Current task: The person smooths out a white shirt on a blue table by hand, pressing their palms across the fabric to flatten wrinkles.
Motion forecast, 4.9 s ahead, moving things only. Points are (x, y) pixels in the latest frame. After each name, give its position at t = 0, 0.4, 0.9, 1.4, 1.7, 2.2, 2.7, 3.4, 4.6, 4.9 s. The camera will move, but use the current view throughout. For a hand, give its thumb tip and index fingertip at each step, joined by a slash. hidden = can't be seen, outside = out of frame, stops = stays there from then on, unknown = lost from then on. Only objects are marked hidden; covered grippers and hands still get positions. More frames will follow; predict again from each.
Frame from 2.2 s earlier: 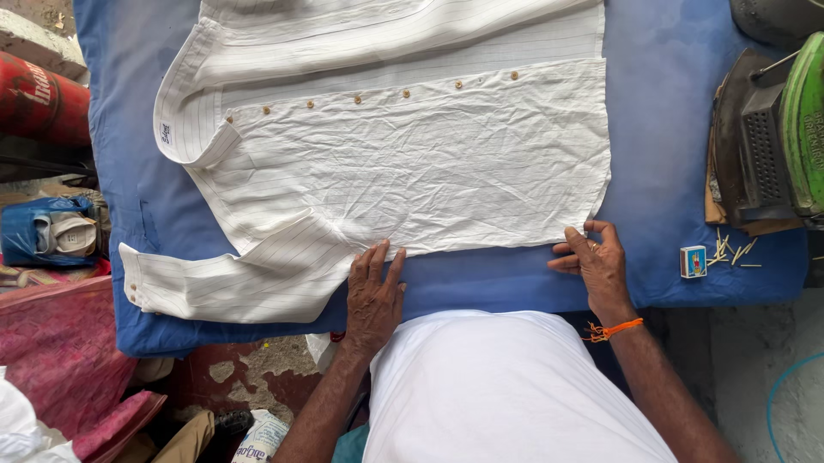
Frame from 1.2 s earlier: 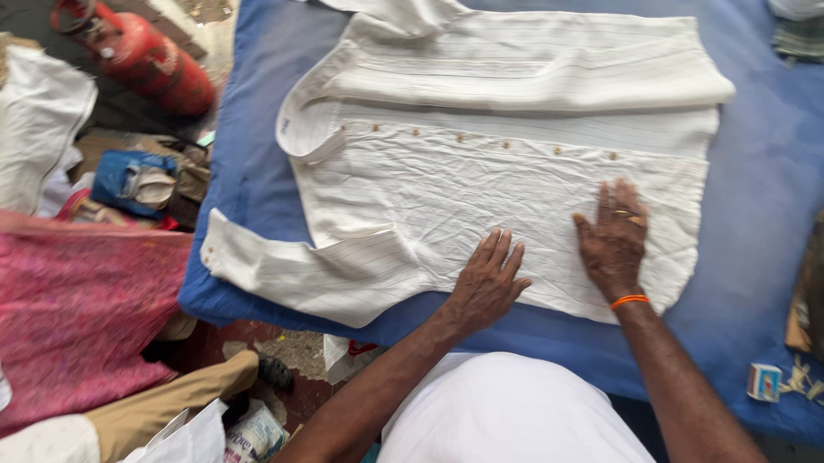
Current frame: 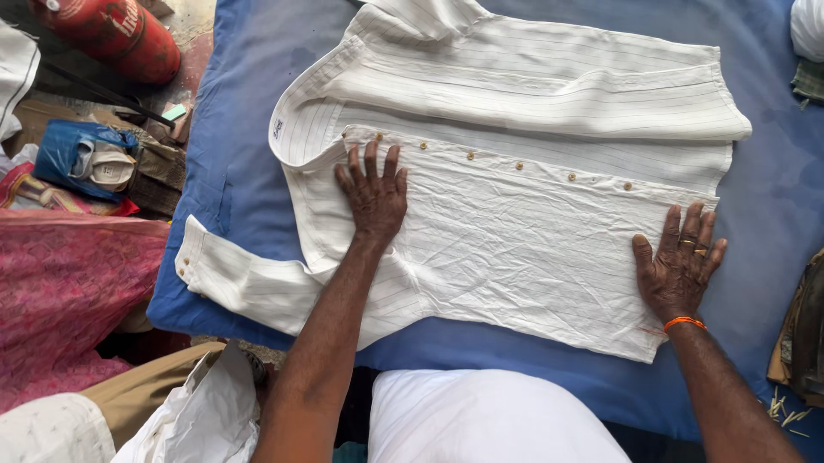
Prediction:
white striped button-up shirt: (470, 156) (462, 166) (465, 166) (471, 154) (473, 146) (480, 147) (469, 155) (449, 157) (451, 151) (449, 150)
left hand: (407, 175)/(396, 148) (398, 182)/(388, 153) (482, 219)/(464, 180) (484, 209)/(464, 172) (486, 203)/(470, 166) (501, 202)/(477, 161) (387, 201)/(356, 163) (407, 208)/(350, 162) (467, 230)/(434, 187) (467, 222)/(435, 182)
right hand: (635, 241)/(673, 205) (632, 249)/(674, 214) (591, 289)/(634, 252) (627, 270)/(671, 235) (630, 267)/(673, 233) (525, 240)/(560, 188) (628, 264)/(683, 228) (485, 280)/(513, 231) (612, 265)/(662, 228) (510, 266)/(543, 218)

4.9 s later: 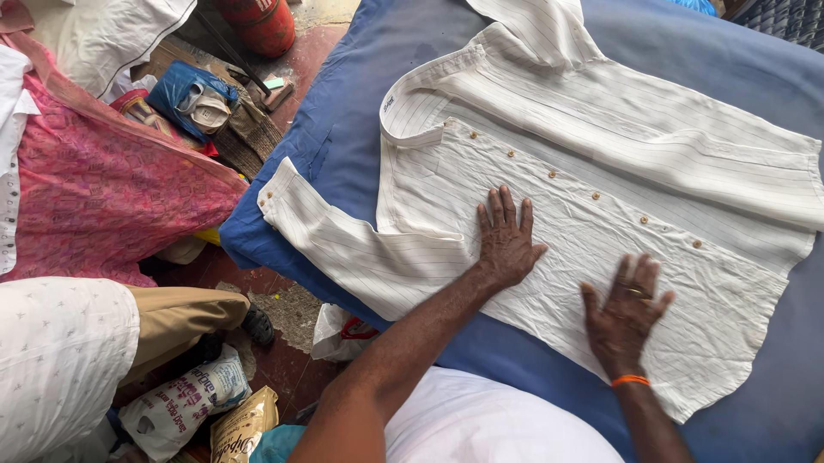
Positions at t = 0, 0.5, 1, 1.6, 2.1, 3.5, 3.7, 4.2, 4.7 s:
white striped button-up shirt: (552, 174) (549, 178) (548, 186) (561, 177) (550, 186) (553, 179) (550, 182) (554, 188) (544, 188)
left hand: (545, 245)/(525, 202) (395, 210)/(376, 214) (493, 244)/(480, 206) (530, 320)/(519, 254) (528, 333)/(509, 262) (530, 223)/(517, 184) (528, 225)/(518, 187) (530, 233)/(517, 194) (527, 233)/(512, 194)

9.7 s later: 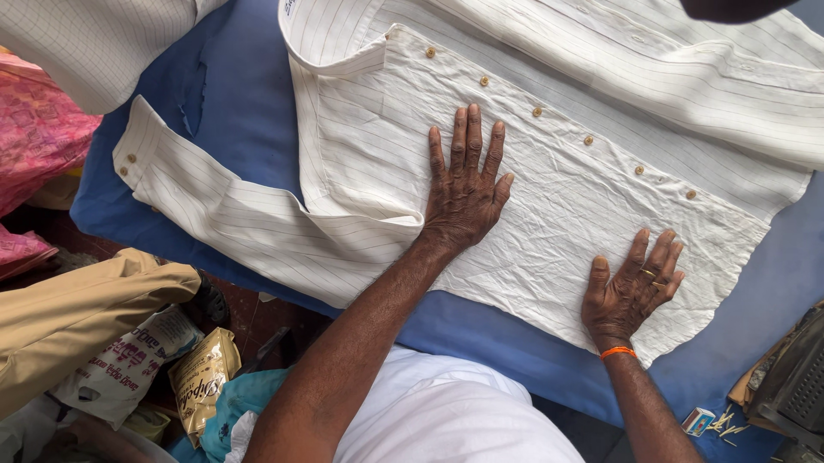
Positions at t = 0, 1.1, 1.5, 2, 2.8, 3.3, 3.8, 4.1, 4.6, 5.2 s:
white striped button-up shirt: (537, 112) (536, 104) (532, 102) (532, 104) (538, 92) stops
left hand: (511, 178)/(497, 124) (503, 161)/(494, 110) (444, 123)/(435, 72) (440, 121)/(436, 72) (438, 116)/(437, 69) (439, 113)/(438, 66) (438, 108)/(439, 62) (440, 108)/(441, 63) (442, 109)/(443, 59) (450, 113)/(452, 62)
right hand: (597, 261)/(643, 230) (505, 173)/(525, 133) (497, 170)/(518, 130) (653, 250)/(699, 231) (651, 248)/(698, 231) (649, 249)/(697, 232) (647, 246)/(693, 229) (649, 244)/(694, 229) (655, 241)/(701, 226) (669, 245)/(719, 230)

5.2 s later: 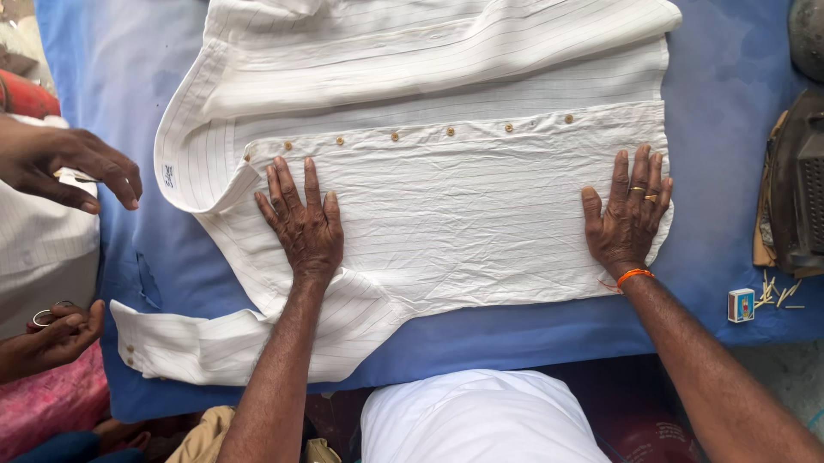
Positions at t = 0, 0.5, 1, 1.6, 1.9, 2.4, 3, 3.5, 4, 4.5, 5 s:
white striped button-up shirt: (395, 135) (395, 135) (395, 135) (395, 135) (387, 135) (385, 132) (400, 129) (393, 120) (390, 119) (401, 106) (397, 103)
left hand: (333, 194)/(312, 160) (339, 198)/(307, 164) (334, 196)/(300, 159) (342, 194)/(303, 157) (446, 191)/(415, 149) (445, 195)/(415, 151) (450, 187)/(420, 144) (453, 181)/(423, 137) (448, 179)/(419, 135) (456, 171)/(427, 127) (454, 168)/(426, 121)
right hand: (587, 189)/(625, 150) (583, 192)/(619, 153) (576, 197)/(615, 160) (566, 187)/(618, 152) (459, 219)/(469, 176) (577, 185)/(610, 143) (455, 261)/(483, 172) (556, 185)/(586, 132) (538, 171)/(578, 120) (594, 164)/(630, 117) (595, 162)/(635, 115)

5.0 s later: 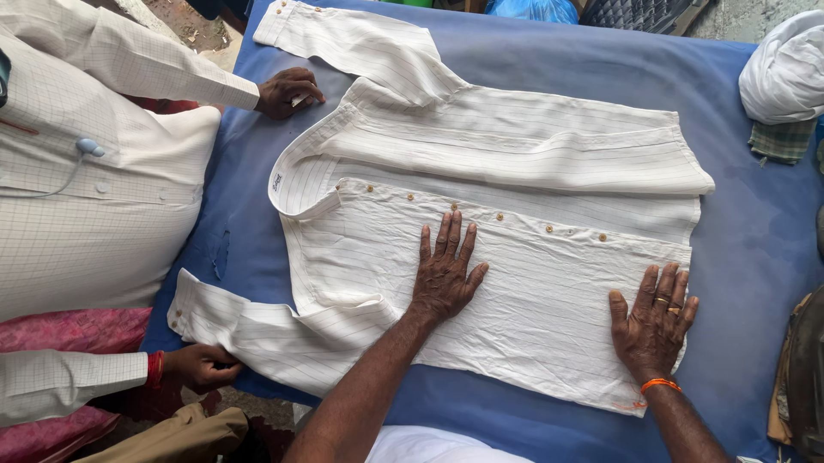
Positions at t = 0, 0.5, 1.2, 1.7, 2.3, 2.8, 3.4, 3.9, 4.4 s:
left hand: (486, 266)/(473, 224) (481, 267)/(465, 226) (479, 263)/(462, 223) (478, 263)/(463, 223) (473, 254)/(464, 219) (474, 253)/(465, 219) (479, 259)/(465, 218) (422, 237)/(392, 206) (412, 228)/(384, 199)
right hand: (613, 297)/(654, 268) (522, 300)/(551, 261) (525, 297)/(554, 258) unknown

